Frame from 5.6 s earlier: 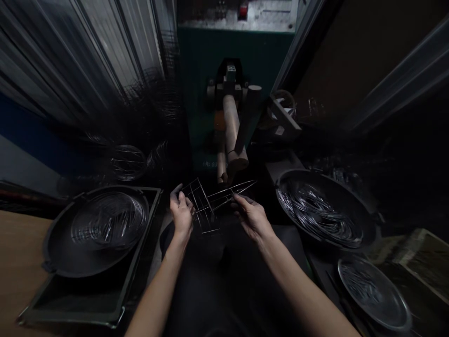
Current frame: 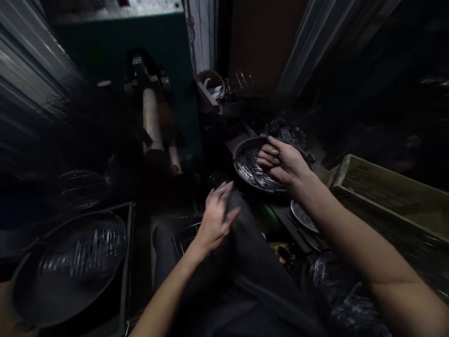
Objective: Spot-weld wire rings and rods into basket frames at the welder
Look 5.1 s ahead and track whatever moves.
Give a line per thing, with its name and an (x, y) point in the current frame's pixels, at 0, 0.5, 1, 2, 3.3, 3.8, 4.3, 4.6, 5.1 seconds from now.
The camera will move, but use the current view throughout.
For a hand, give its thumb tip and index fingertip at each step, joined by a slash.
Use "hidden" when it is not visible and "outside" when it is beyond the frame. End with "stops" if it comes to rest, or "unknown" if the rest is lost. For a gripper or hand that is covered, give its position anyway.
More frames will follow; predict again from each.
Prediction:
round wire basket frame: (191, 240) (192, 248) (192, 236) (172, 196) (180, 195) stops
curved handle wire: (262, 157) (197, 191) (190, 197) (180, 177) hidden hidden hidden hidden hidden
curved handle wire: hidden hidden hidden hidden hidden hidden (243, 155) (222, 169) (185, 152)
left hand: (236, 211)/(236, 193) (188, 175)/(201, 176) (187, 243)/(170, 224) (170, 198)/(147, 178) (146, 225)/(127, 219) (209, 240)/(212, 229) (249, 172)/(257, 178) (220, 184)/(224, 177) (166, 195)/(146, 176)
right hand: (265, 139)/(259, 151) (199, 224)/(202, 228) (183, 196)/(185, 198) (166, 165)/(173, 167) unknown

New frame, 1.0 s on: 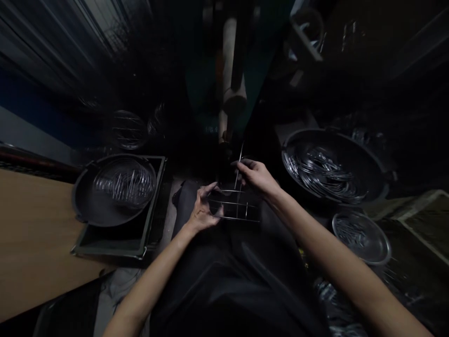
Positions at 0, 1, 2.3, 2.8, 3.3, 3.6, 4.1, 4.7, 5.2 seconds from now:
round wire basket frame: (235, 205) (225, 160) (232, 160) (232, 160) (232, 160) (232, 160) (231, 162) (222, 159) (221, 159)
curved handle wire: (240, 167) (236, 141) hidden hidden hidden hidden hidden hidden hidden
curved handle wire: hidden hidden hidden hidden (350, 134) (303, 145) (255, 113) (233, 140) (231, 142)
left hand: (222, 209)/(213, 185) (219, 161)/(206, 131) (186, 179)/(170, 168) (248, 215)/(254, 206) (356, 157)/(354, 170) (295, 162)/(297, 156) (214, 157)/(203, 129) (209, 157)/(194, 135) (207, 154)/(190, 134)
right hand: (234, 163)/(233, 166) (225, 123)/(230, 128) unknown

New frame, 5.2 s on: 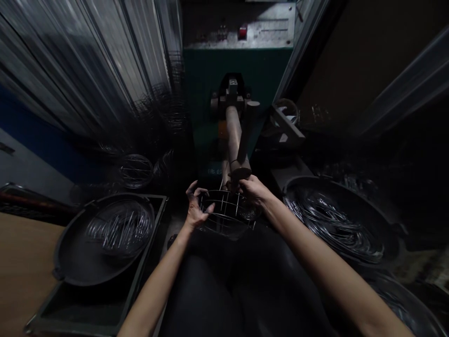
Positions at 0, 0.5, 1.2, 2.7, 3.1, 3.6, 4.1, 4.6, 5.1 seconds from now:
round wire basket frame: (228, 210) (226, 209) (247, 267) (249, 288) (251, 289) (241, 285) (230, 278) (233, 248) (236, 225)
curved handle wire: hidden hidden (252, 209) (230, 222) (238, 227) (237, 233) (235, 224) (232, 208) (240, 194)
curved handle wire: (238, 194) (240, 196) (264, 206) (242, 228) (248, 236) (246, 236) (239, 224) (239, 206) (246, 192)
right hand: (230, 177)/(238, 178) (232, 174)/(233, 174) (263, 233)/(264, 225) (247, 220)/(238, 214) (242, 218)/(235, 214) (240, 272)/(232, 263) (231, 247)/(232, 249) (231, 210)/(234, 211) (237, 188)/(241, 189)

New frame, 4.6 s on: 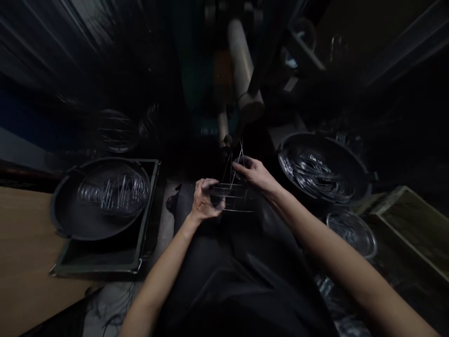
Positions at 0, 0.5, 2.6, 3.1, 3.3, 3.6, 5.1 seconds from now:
round wire basket frame: (232, 198) (235, 178) (227, 162) (231, 168) (236, 182) (256, 188) (253, 288)
curved handle wire: (231, 161) (240, 146) hidden hidden (247, 147) (255, 159) (251, 195)
curved handle wire: (239, 159) (247, 142) hidden hidden (254, 147) (260, 159) (250, 196)
left hand: (223, 200)/(217, 182) (228, 180)/(219, 161) (213, 159)/(204, 141) (216, 163)/(207, 135) (220, 188)/(220, 157) (242, 175)/(245, 183) (221, 202)/(223, 193)
right hand: (231, 163)/(233, 165) (238, 138)/(241, 141) (231, 121)/(239, 125) (241, 113)/(248, 117) (254, 126)/(257, 133) (237, 203)/(230, 200) (277, 212)/(271, 206)

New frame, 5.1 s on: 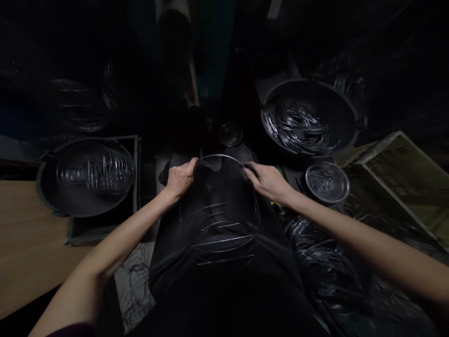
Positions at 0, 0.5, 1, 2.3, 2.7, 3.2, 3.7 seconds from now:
round wire basket frame: (221, 234) (223, 237) (224, 236) (216, 216) (214, 205) (213, 200) (212, 201)
curved handle wire: (220, 156) (216, 158) (212, 155) (191, 114) (189, 103) stops
curved handle wire: (220, 157) (216, 159) (212, 155) (191, 115) (190, 104) stops
left hand: (192, 168)/(195, 159) (193, 169)/(194, 163) (195, 164)/(198, 155) (172, 123)/(180, 115) (168, 112)/(177, 104) (168, 112)/(177, 102) (168, 112)/(172, 114)
right hand: (243, 169)/(241, 165) (237, 168)/(237, 162) (233, 164)/(226, 151) (223, 125)/(205, 110) (221, 113)/(206, 100) (221, 110)/(206, 98) (207, 105)/(211, 107)

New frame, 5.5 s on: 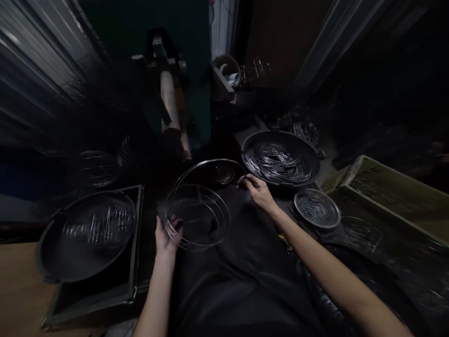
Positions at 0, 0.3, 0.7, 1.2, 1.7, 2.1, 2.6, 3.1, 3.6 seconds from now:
round wire basket frame: (198, 217) (194, 215) (185, 190) (174, 189) (165, 191) (158, 190) (160, 184) (164, 185) (166, 187)
curved handle wire: (203, 163) (205, 161) (201, 163) (194, 165) (187, 169) (182, 169) (183, 164) (183, 162) (180, 161)
curved handle wire: (208, 163) (211, 162) (208, 167) (199, 170) (192, 174) (187, 172) (188, 169) stops
short metal rod: hidden hidden hidden hidden (248, 186) (191, 169) (185, 165) stops
left hand: (162, 215)/(172, 216) (162, 210)/(167, 211) (157, 186)/(163, 186) (151, 187)/(157, 185) (144, 190)/(151, 188) (140, 190)/(148, 188) (143, 184)/(151, 184) (146, 179)/(154, 181) (142, 178)/(151, 179)
right hand: (241, 179)/(236, 182) (257, 179)/(252, 178) (305, 205)/(310, 211) (314, 205)/(319, 215) (248, 187)/(249, 187) (190, 169)/(195, 173) (184, 167)/(189, 168) (185, 164)/(189, 166) (186, 163)/(189, 165)

